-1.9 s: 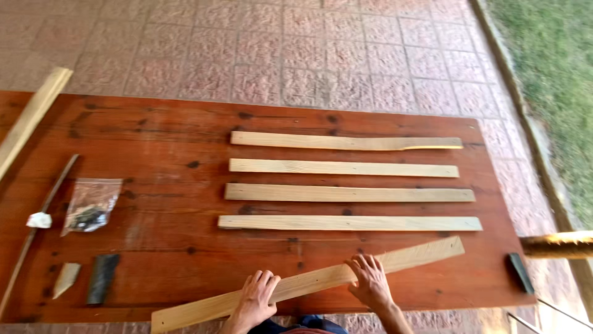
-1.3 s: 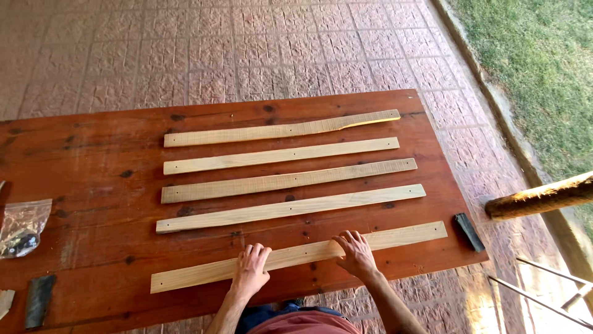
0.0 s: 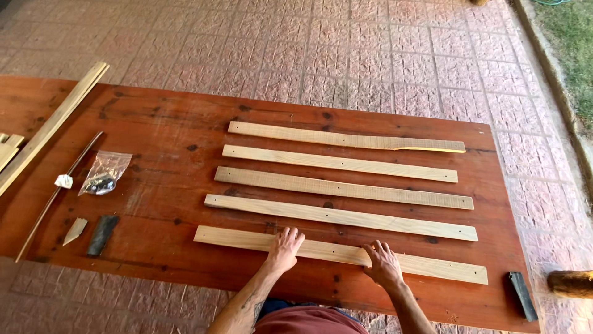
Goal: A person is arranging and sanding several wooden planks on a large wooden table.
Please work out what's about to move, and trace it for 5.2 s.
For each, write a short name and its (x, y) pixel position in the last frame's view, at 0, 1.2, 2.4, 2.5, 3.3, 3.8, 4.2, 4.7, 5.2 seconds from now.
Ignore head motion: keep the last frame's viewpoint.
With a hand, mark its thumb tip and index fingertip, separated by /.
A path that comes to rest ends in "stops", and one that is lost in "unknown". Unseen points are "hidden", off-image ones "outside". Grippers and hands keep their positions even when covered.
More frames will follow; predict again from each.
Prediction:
dark folded sandpaper: (522, 296) (522, 296) (522, 296) (522, 296) (522, 296) (522, 296) (518, 289) (477, 264) (326, 247)
left hand: (288, 251)/(300, 239) (308, 264)/(318, 249) (303, 265)/(308, 242) (297, 261)/(303, 240) (285, 257)/(289, 236) (301, 264)/(306, 242) (358, 280)/(362, 266) (362, 265)/(363, 256) (314, 249)/(314, 245)
right hand: (365, 268)/(364, 245) (346, 274)/(343, 251) (353, 271)/(358, 249) (354, 269)/(357, 249) (365, 267)/(364, 244) (414, 272)/(416, 257) (521, 304)/(532, 298) (492, 279)/(490, 273) (337, 254)/(333, 251)

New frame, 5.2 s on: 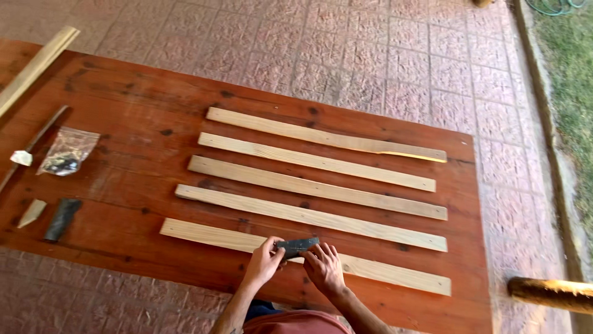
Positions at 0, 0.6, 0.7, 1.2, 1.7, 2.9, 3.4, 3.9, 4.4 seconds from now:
dark folded sandpaper: (296, 247) (209, 189) (213, 167) (227, 113) (226, 114) (243, 122) (261, 112) (257, 121) (274, 120)
left hand: (283, 249)/(284, 245) (205, 188)/(212, 186) (204, 166)/(209, 158) (214, 123)/(222, 100) (210, 118)/(220, 101) (226, 121)/(228, 111) (226, 123)/(233, 115) (239, 127)/(244, 121) (254, 129)/(258, 117)
right hand: (305, 257)/(302, 254) (215, 200)/(204, 189) (218, 177)/(210, 170) (230, 122)/(224, 116) (231, 124)/(223, 119) (249, 133)/(238, 126) (263, 125)/(256, 116) (262, 134)/(255, 124) (278, 135)/(270, 122)

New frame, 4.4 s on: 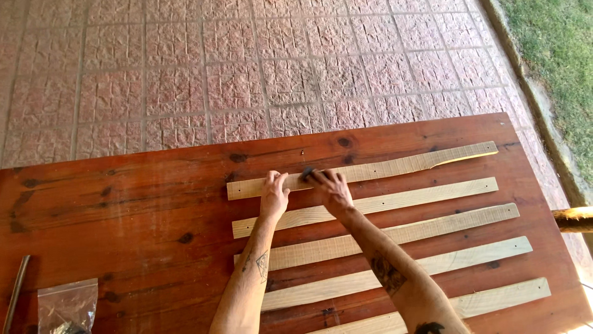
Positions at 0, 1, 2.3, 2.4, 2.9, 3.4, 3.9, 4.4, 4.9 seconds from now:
dark folded sandpaper: (311, 175) (323, 180) (357, 176) (368, 169) (365, 175) (369, 175) (374, 175) (377, 178) (383, 173)
left hand: (287, 192)/(287, 176) (308, 193)/(308, 175) (334, 189)/(338, 171) (334, 188)/(341, 171) (345, 187)/(348, 169) (344, 188)/(346, 171) (351, 186)/(350, 168) (355, 184)/(363, 166) (358, 185)/(362, 169)
right hand: (323, 192)/(307, 179) (334, 191)/(319, 186) (368, 187)/(357, 182) (374, 183)/(364, 173) (376, 186)/(364, 180) (378, 189)/(368, 182) (382, 186)/(372, 181) (385, 190)/(373, 183) (393, 186)/(381, 181)

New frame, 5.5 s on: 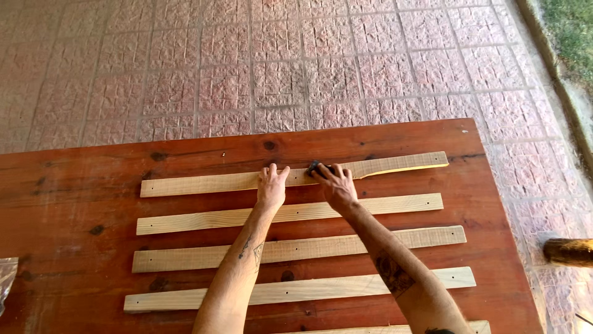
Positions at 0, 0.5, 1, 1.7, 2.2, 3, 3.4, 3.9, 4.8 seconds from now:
dark folded sandpaper: (319, 170) (319, 174) (327, 175) (335, 175) (352, 172) (372, 165) (375, 165) (385, 167) (424, 160)
left hand: (279, 189)/(286, 170) (300, 187)/(301, 169) (300, 187)/(303, 170) (300, 187)/(303, 170) (300, 187)/(303, 171) (344, 181)/(346, 164) stops
right hand: (324, 185)/(313, 174) (329, 188)/(314, 181) (336, 186)/(321, 182) (348, 188)/(331, 181) (364, 186)/(348, 178) (380, 177)/(365, 169) (384, 179)/(368, 173) (396, 182)/(378, 172) (430, 177)/(416, 161)

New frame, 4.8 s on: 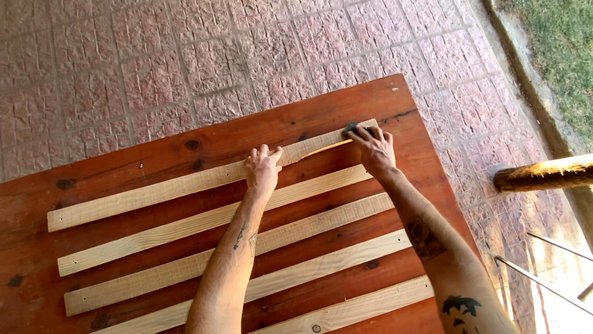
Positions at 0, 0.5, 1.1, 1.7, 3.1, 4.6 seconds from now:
dark folded sandpaper: (355, 131) (361, 128) (373, 125) (377, 129) (119, 283) (73, 259)
left hand: (280, 169)/(279, 151) (280, 168)/(280, 151) (280, 168)/(280, 151) (280, 167)/(279, 150) (71, 301)/(63, 287) (64, 277)/(51, 257)
right hand: (364, 148)/(347, 134) (366, 142)/(353, 130) (375, 142)/(366, 127) (382, 148)/(370, 132) (140, 294)/(110, 288) (93, 273)/(75, 272)

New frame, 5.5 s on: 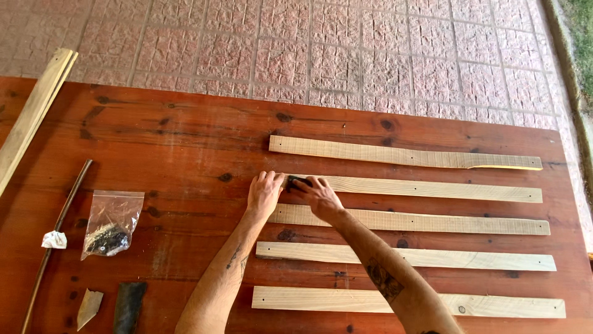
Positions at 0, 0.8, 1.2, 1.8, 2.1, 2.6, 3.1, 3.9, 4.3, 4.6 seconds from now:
dark folded sandpaper: (297, 184) (320, 178) (318, 182) (323, 181) (325, 184) (336, 182) (352, 182) (362, 185) (378, 182) (383, 184)
left hand: (280, 189)/(282, 178) (288, 190)/(288, 182) (293, 191)/(295, 180) (301, 192)/(302, 175) (301, 192)/(302, 176) (300, 191)/(301, 176) (300, 192)/(302, 177) (312, 193)/(313, 170) (350, 198)/(353, 180) (355, 198)/(359, 181)
right hand: (310, 197)/(293, 193) (327, 192)/(313, 182) (327, 197)/(315, 189) (329, 196)/(316, 188) (336, 198)/(324, 195) (345, 196)/(329, 189) (360, 197)/(344, 185) (373, 201)/(356, 190) (382, 199)/(371, 186) (390, 202)/(379, 189)

